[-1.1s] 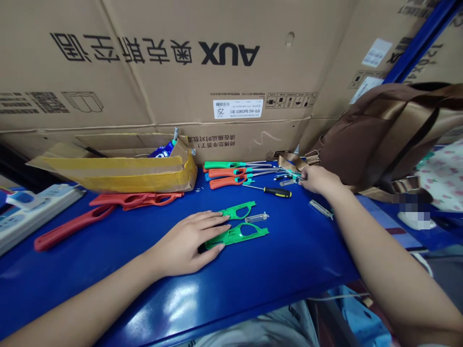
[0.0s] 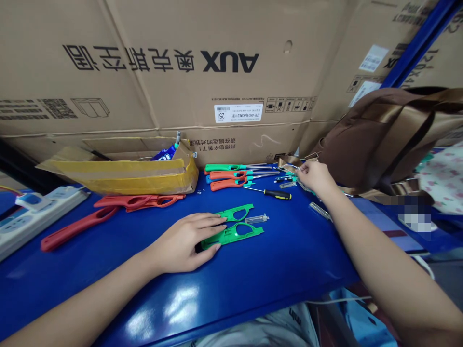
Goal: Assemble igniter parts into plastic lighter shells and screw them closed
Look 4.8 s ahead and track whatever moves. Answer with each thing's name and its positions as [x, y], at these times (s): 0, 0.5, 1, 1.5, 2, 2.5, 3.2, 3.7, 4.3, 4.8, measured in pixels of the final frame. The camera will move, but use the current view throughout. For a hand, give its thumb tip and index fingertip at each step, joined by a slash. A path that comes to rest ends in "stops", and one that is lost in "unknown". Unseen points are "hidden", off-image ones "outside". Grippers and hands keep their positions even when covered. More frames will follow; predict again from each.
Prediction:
metal igniter tube with white wires: [292, 169] [291, 165] [293, 168] [292, 170] [286, 157] [257, 200] [246, 197] [252, 201] [248, 220] [248, 224]
small clear plastic gas tank: [256, 219] [256, 219] [256, 219] [256, 219] [256, 219] [256, 219] [238, 223] [218, 212] [206, 210] [208, 207]
left hand: [217, 246]/[229, 229] [217, 247]/[230, 230] [217, 246]/[230, 230] [216, 246]/[231, 230] [215, 246]/[229, 230] [212, 247]/[227, 232] [226, 232]/[230, 214] [218, 219]/[217, 219] [206, 214]/[211, 208] [217, 236]/[221, 225]
right hand: [297, 172]/[299, 174] [293, 168]/[295, 170] [298, 170]/[299, 174] [298, 173]/[295, 173] [292, 160]/[288, 160] [261, 206]/[262, 203] [248, 224]/[246, 220] [257, 198]/[258, 199] [261, 223]/[263, 222] [260, 228]/[262, 225]

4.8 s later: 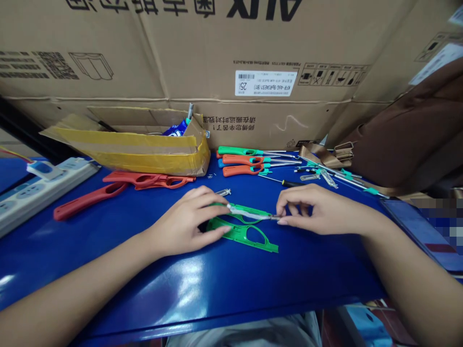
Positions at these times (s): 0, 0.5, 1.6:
metal igniter tube with white wires: [265, 218] [268, 234] [266, 226]
left hand: [228, 227]/[234, 215] [234, 238]/[231, 225] [235, 235]/[227, 224]
right hand: [279, 224]/[281, 220] [287, 236]/[289, 236] [283, 223]/[287, 228]

